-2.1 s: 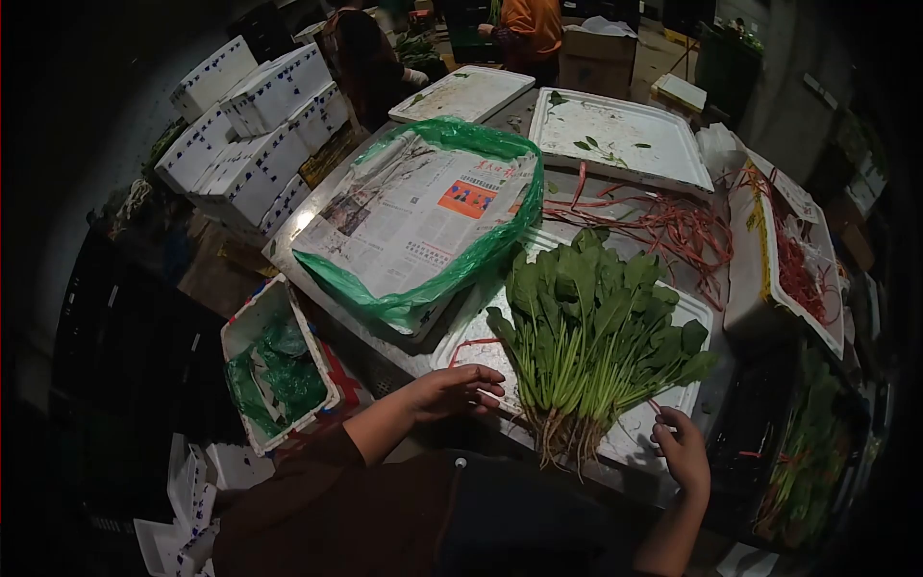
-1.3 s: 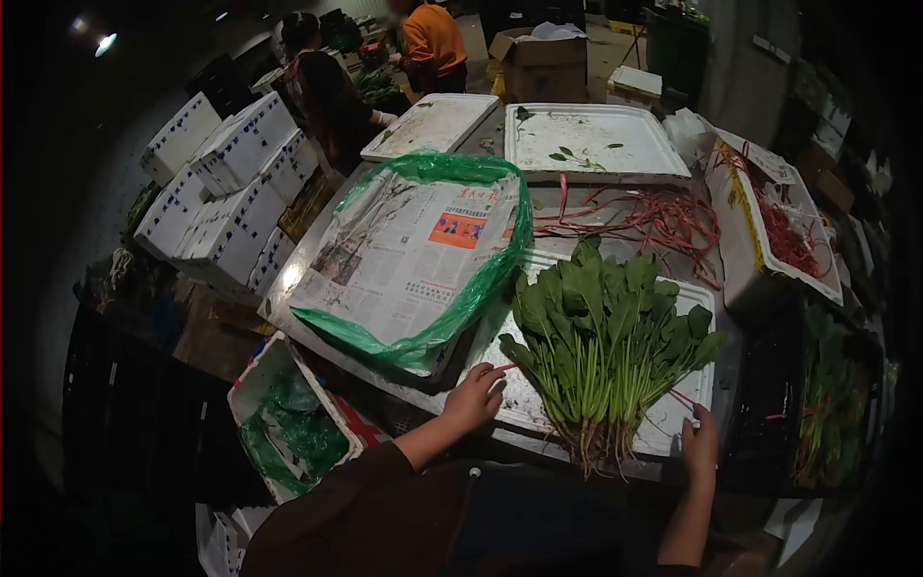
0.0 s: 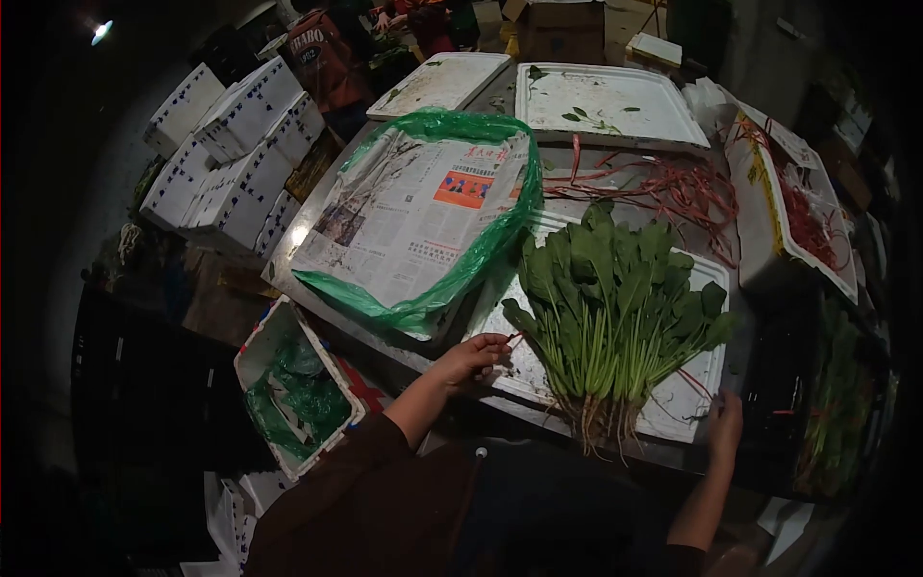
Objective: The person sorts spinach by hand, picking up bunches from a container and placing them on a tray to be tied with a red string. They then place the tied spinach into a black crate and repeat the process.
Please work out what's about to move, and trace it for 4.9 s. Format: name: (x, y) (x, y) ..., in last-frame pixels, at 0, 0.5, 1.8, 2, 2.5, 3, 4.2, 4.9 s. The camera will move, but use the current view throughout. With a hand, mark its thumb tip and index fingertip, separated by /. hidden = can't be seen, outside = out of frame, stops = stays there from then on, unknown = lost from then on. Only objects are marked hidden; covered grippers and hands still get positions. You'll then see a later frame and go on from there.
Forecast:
bunch of spinach: (611, 325) (611, 325) (626, 302) stops
red string: (516, 338) (519, 336) (620, 319) (623, 323) (631, 334) (632, 338) (633, 331) (618, 335)
left hand: (499, 354)/(504, 344) (489, 328)/(494, 332) (631, 343)/(637, 328) (628, 341)/(634, 327) (627, 339)/(626, 335) (625, 344)/(624, 340) (611, 345)/(626, 336) (586, 342)/(575, 338)
right hand: (716, 405)/(722, 391) (701, 388)/(706, 373) (618, 319)/(620, 292) (616, 312)/(621, 278) (639, 344)/(647, 339) (641, 349)/(646, 342) (651, 321)/(643, 309) (647, 345)/(657, 346)

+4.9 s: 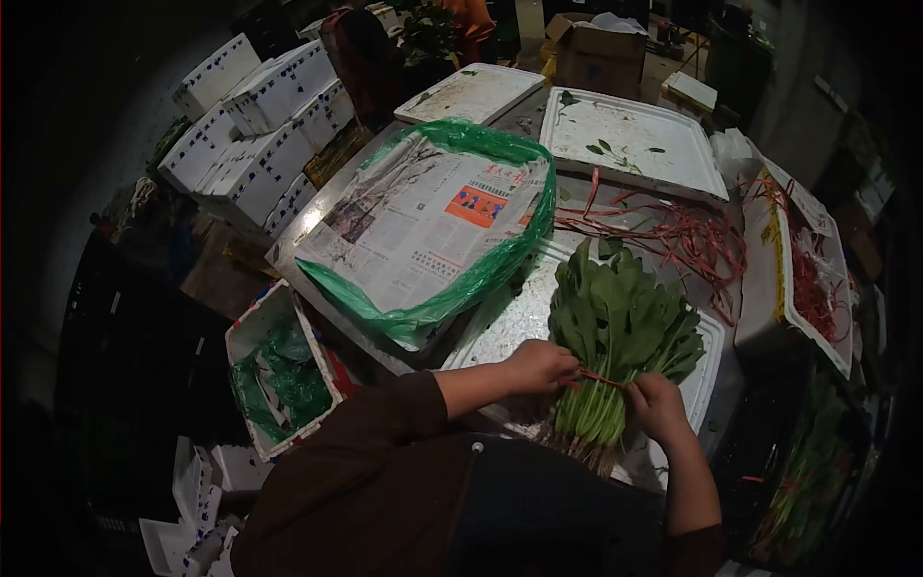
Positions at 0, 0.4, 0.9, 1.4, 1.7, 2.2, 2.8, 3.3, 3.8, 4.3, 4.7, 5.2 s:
bunch of spinach: (611, 349) (608, 347) (625, 353) (628, 354) (634, 357) (632, 364) (645, 362) (631, 355) (623, 347) stops
red string: (601, 379) (599, 379) (613, 348) (649, 365) (653, 360) (628, 390) (673, 352) (607, 376) (614, 391) (625, 382) (612, 384) (611, 387)
left hand: (569, 380)/(558, 375) (586, 361)/(570, 376) (607, 350)/(607, 355) (622, 388)/(624, 374) (629, 386)/(625, 385) (619, 382)/(612, 386) (611, 388)/(610, 385) (607, 388)/(605, 391) (616, 384)/(628, 376) (616, 384)/(627, 378) (592, 377)/(587, 377) (598, 374)/(582, 383)
right hand: (628, 393)/(638, 396) (617, 376)/(619, 388) (610, 376)/(609, 375) (637, 372)/(630, 368) (642, 369)/(636, 361) (679, 364)/(664, 363) (619, 372)/(640, 354) (610, 402)/(613, 393) (631, 388)/(629, 376) (637, 384)/(641, 377) (639, 397)/(640, 398) (638, 401)/(645, 407)

